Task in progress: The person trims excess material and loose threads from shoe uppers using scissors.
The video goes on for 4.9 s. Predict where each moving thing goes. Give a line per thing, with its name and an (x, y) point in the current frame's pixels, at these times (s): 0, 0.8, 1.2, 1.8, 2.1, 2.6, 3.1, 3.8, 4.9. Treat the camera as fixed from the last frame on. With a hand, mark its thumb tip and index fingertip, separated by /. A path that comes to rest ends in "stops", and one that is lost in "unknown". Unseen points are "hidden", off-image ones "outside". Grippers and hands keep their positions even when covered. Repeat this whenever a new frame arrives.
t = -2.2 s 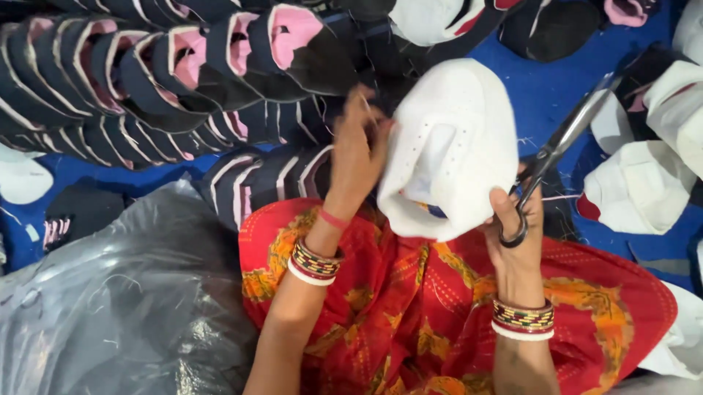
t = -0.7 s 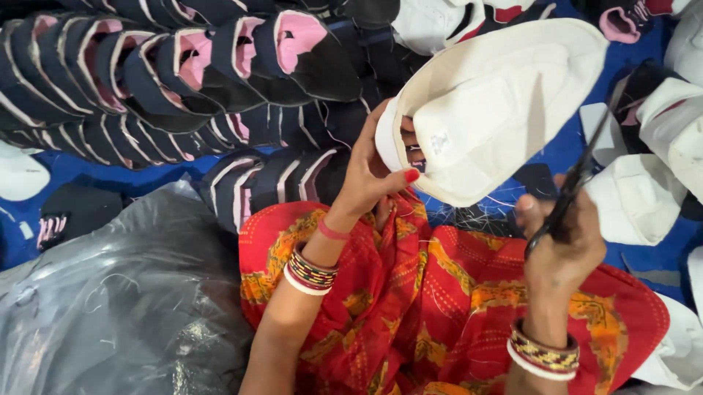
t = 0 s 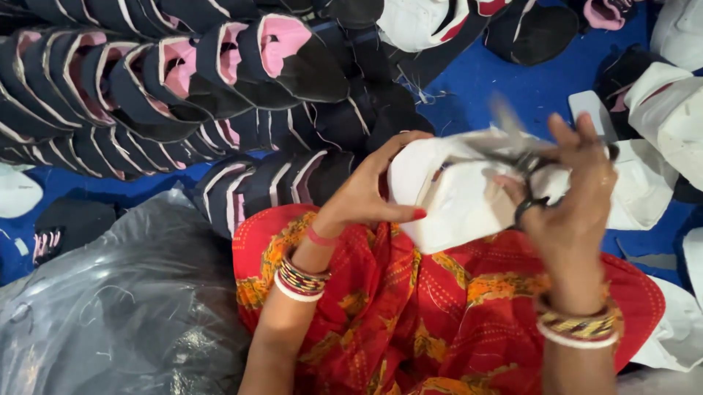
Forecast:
black-handled scissors: (525, 162) (575, 160) (501, 233) (472, 213) (455, 201) (457, 198) (470, 194) (453, 193) (473, 195)
white shoe upper with red heel: (467, 189) (458, 139) (466, 148) (467, 143) (470, 148) (468, 147) (460, 146) (455, 148) (457, 134)
left hand: (420, 209)/(426, 133) (417, 163)/(439, 125) (378, 137)/(432, 138) (395, 145)/(427, 139) (401, 148)/(437, 155) (408, 163)/(436, 158) (392, 150)/(419, 143) (411, 151)/(422, 149) (422, 168)/(415, 142)
right hand: (493, 180)/(549, 154) (516, 185)/(531, 169) (487, 226)/(499, 209) (493, 240)/(499, 221) (474, 232)/(476, 204) (474, 229)/(477, 201) (468, 219)/(481, 204) (456, 215)/(469, 199) (464, 219)/(477, 207)

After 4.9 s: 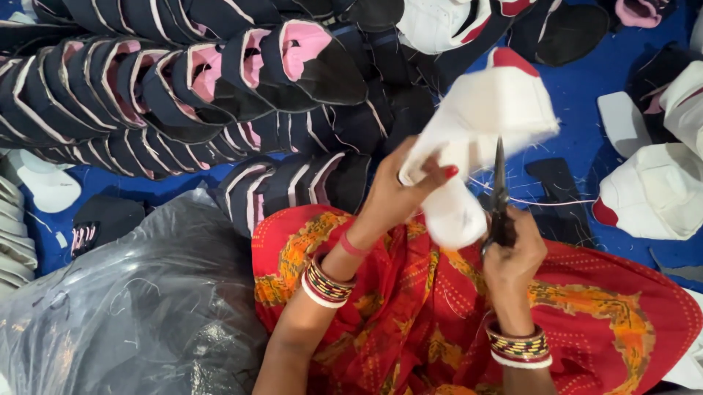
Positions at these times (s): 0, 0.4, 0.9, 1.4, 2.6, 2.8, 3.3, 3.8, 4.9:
black-handled scissors: (499, 197) (524, 223) outside outside (598, 197) (595, 197) (504, 268) (512, 255) (491, 276)
white shoe upper with red heel: (481, 134) (413, 122) outside outside hidden hidden hidden hidden hidden
white shoe upper with red heel: (652, 192) (652, 192) (652, 192) (652, 192) (485, 160) (471, 173) (409, 122) (429, 128) (428, 134)
left hand: (444, 171)/(436, 144) (426, 153)/(410, 128) (435, 171)/(442, 154) (432, 179)/(442, 173) (443, 189)/(442, 143) (435, 199)/(441, 157) (389, 168)/(388, 133) (404, 180)/(402, 135) (404, 177)/(400, 135)
right hand: (490, 222)/(503, 209) (475, 237)/(503, 229) outside outside (550, 223)/(560, 210) (544, 224)/(558, 204) (478, 299)/(508, 274) (487, 282)/(519, 256) (471, 313)/(478, 287)

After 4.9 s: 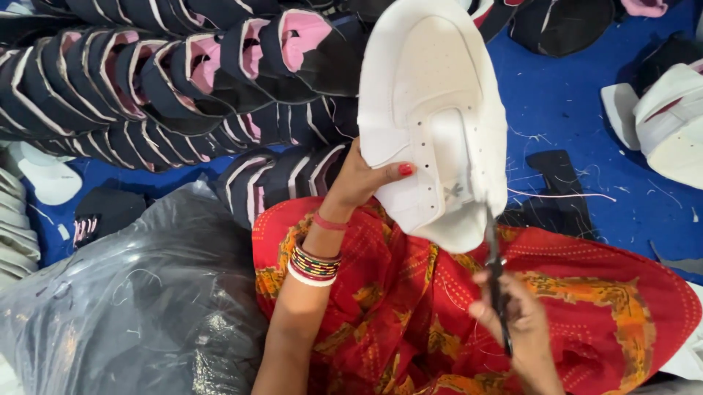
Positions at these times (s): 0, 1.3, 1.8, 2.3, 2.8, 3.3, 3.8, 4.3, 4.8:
black-handled scissors: (494, 267) (568, 170) (530, 190) (494, 201) (492, 184) (496, 185) (520, 188) (506, 182) (522, 175)
white shoe upper with red heel: (433, 126) (485, 125) (489, 111) (487, 108) (504, 109) (513, 111) (505, 109) (521, 115) (525, 122)
left hand: (408, 167)/(405, 125) (415, 162)/(441, 140) (407, 162)/(440, 161) (431, 184)/(446, 150) (441, 198)/(440, 130) (443, 201)/(441, 127) (444, 199)/(439, 130) (450, 209)/(445, 135) (447, 210)/(445, 140)
right hand: (473, 304)/(480, 278) (498, 198)/(523, 162) (489, 202)/(505, 184) (481, 234)/(507, 211) (479, 217)/(496, 192) (483, 219)/(499, 196) (492, 213)/(509, 198) (502, 216)/(513, 187) (506, 204)/(525, 186)

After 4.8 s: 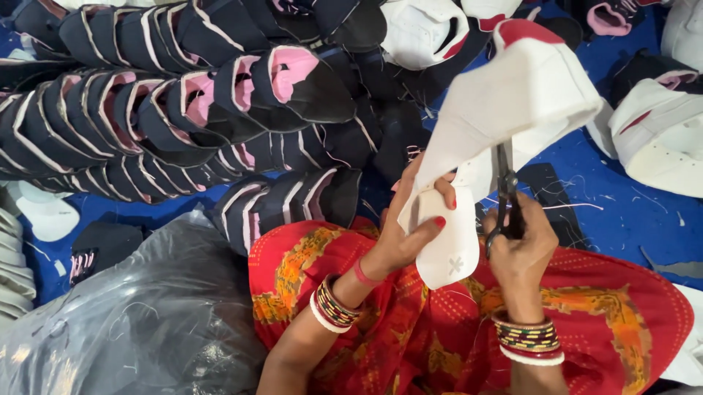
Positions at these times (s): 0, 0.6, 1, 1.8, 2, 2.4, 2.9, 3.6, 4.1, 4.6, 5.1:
black-handled scissors: (506, 184) (506, 186) (544, 204) outside outside outside (680, 196) (627, 188) (552, 254) (522, 270) (526, 234)
white shoe upper with red heel: (505, 134) (496, 139) (476, 150) outside outside outside hidden hidden hidden hidden hidden
white shoe upper with red heel: (660, 137) (660, 137) (660, 137) (660, 137) outside outside (628, 187) (659, 214) (675, 263) stops
white shoe upper with red heel: (424, 33) (424, 33) (424, 33) (424, 33) (424, 33) (424, 33) (424, 33) (487, 72) (466, 295) (446, 286) (447, 329)
white shoe upper with red heel: hidden hidden hidden hidden hidden hidden outside outside (470, 141) (470, 141) (410, 140)
white shoe upper with red heel: hidden hidden hidden hidden hidden hidden outside outside (550, 263) stops
white shoe upper with red heel: hidden hidden hidden hidden hidden hidden hidden outside (618, 163) stops
left hand: (437, 223)/(430, 156) (437, 224)/(431, 154) (424, 191)/(453, 178) (445, 201)/(460, 189) (443, 201)/(455, 188) (445, 200)/(457, 184) (480, 104)/(488, 77) (535, 97)/(522, 61) (484, 331)/(499, 303) (426, 121)/(412, 109) (356, 111)/(353, 88)
right hand: (494, 213)/(511, 195) (498, 205)/(510, 199) (522, 226)/(516, 208) outside (697, 144)/outside (697, 164)/outside (650, 222)/(667, 222) (602, 209)/(624, 201) (527, 276)/(536, 260) (499, 299)/(513, 283) (522, 271)/(562, 241)

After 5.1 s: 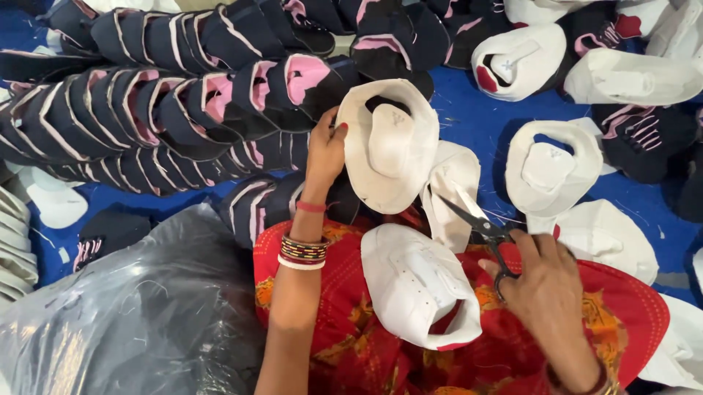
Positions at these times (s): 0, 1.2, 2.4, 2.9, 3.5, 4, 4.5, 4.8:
black-handled scissors: (487, 228) (458, 182) (595, 188) (563, 136) (563, 198) (508, 200) (463, 221) (465, 215)
white shoe upper with red heel: (388, 145) (399, 123) (486, 203) (432, 201) (494, 211) (431, 151) (421, 160) (421, 167)
left hand: (345, 124)/(343, 106) (353, 128)/(355, 110) (402, 180)/(419, 167) (417, 177)/(422, 160) (469, 276)/(483, 234) (416, 166)/(419, 156) stops
right hand: (484, 261)/(517, 233) (452, 206)/(474, 180) (520, 184)/(547, 186) (520, 172)/(537, 163) (543, 206)/(533, 202) (492, 222)/(518, 198) (453, 249)/(473, 228) (462, 241)/(481, 218)

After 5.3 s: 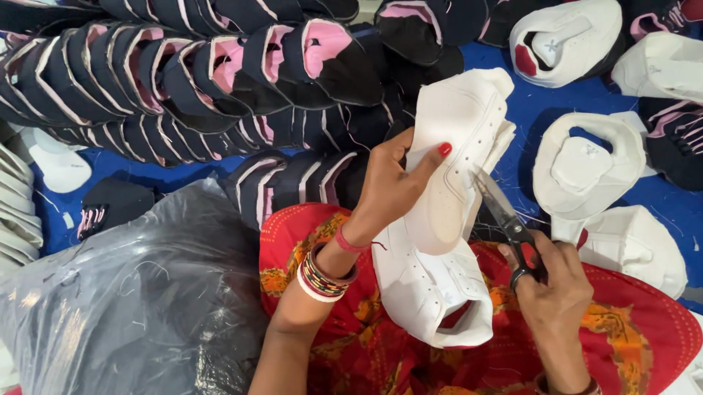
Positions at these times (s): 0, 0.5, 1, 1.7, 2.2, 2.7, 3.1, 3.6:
black-handled scissors: (514, 228) (505, 224) (594, 185) (621, 194) (520, 230) (522, 239) (514, 241) (502, 246)
white shoe upper with red heel: (459, 159) (462, 160) (524, 155) (512, 143) (514, 128) (525, 148) (522, 158) (508, 138)
left hand: (446, 149)/(449, 134) (452, 156)/(455, 138) (444, 159)/(419, 112) (458, 169)/(487, 152) (462, 193)/(473, 143) (448, 197)/(470, 148) (440, 197)/(472, 155) (436, 187)/(458, 139)
right hand: (518, 252)/(537, 231) (528, 262)/(528, 229) (531, 204)/(543, 180) (554, 208)/(590, 204) (509, 259)/(538, 244) (531, 272)/(548, 247) (534, 278)/(540, 242) (498, 274)/(517, 259)

